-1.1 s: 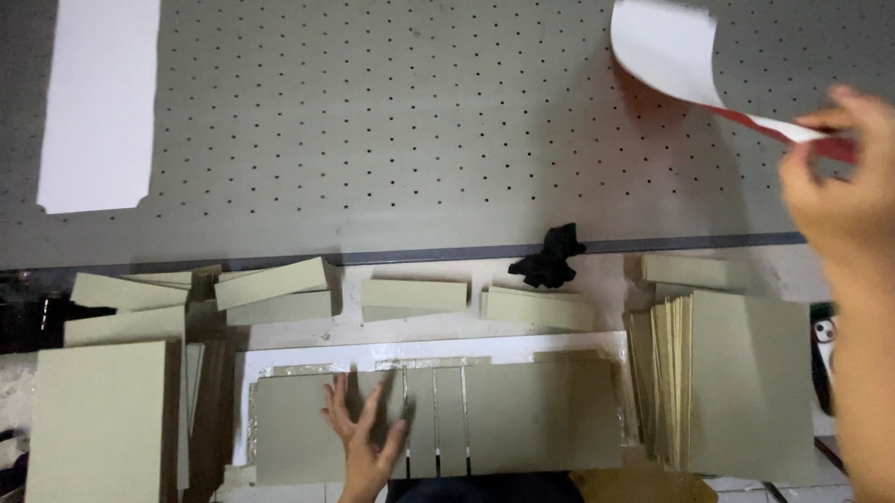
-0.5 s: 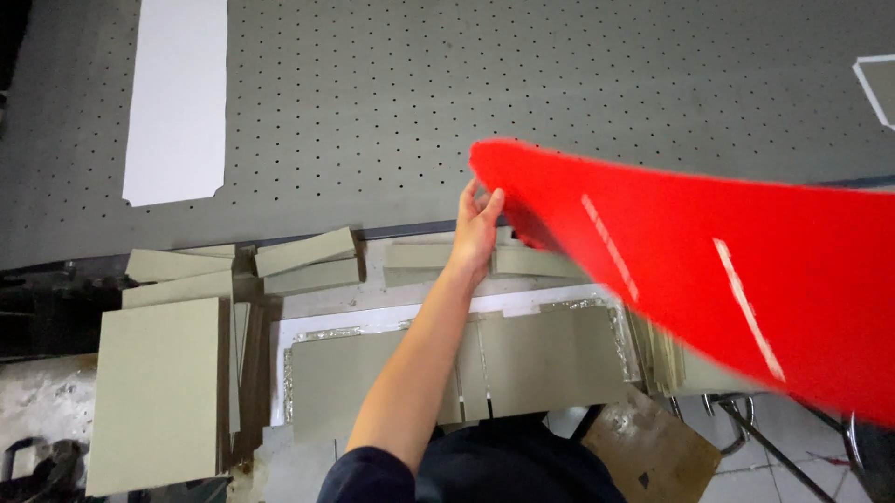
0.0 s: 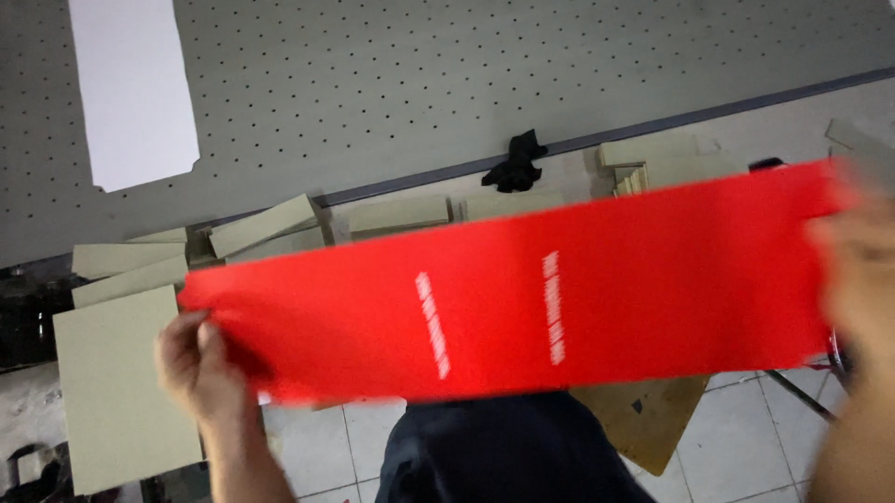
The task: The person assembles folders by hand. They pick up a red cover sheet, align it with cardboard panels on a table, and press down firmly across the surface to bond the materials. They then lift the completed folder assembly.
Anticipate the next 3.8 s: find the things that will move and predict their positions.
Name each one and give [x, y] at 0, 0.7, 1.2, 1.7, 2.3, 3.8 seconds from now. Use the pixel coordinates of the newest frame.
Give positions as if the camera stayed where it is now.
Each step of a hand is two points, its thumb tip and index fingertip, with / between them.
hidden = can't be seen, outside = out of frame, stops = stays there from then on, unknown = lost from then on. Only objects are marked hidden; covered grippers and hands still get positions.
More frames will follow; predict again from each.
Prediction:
red cover sheet with white text and white back: [496, 307] [454, 353] stops
left hand: [210, 325]/[208, 318] [266, 400]/[276, 356] [271, 386]/[280, 350] [271, 386]/[281, 352] [273, 400]/[284, 355] [282, 387]/[284, 355]
right hand: [766, 241]/[761, 240] [608, 286]/[599, 267] [604, 292]/[595, 271] [606, 294]/[597, 274] [614, 295]/[606, 279] [607, 295]/[603, 278]

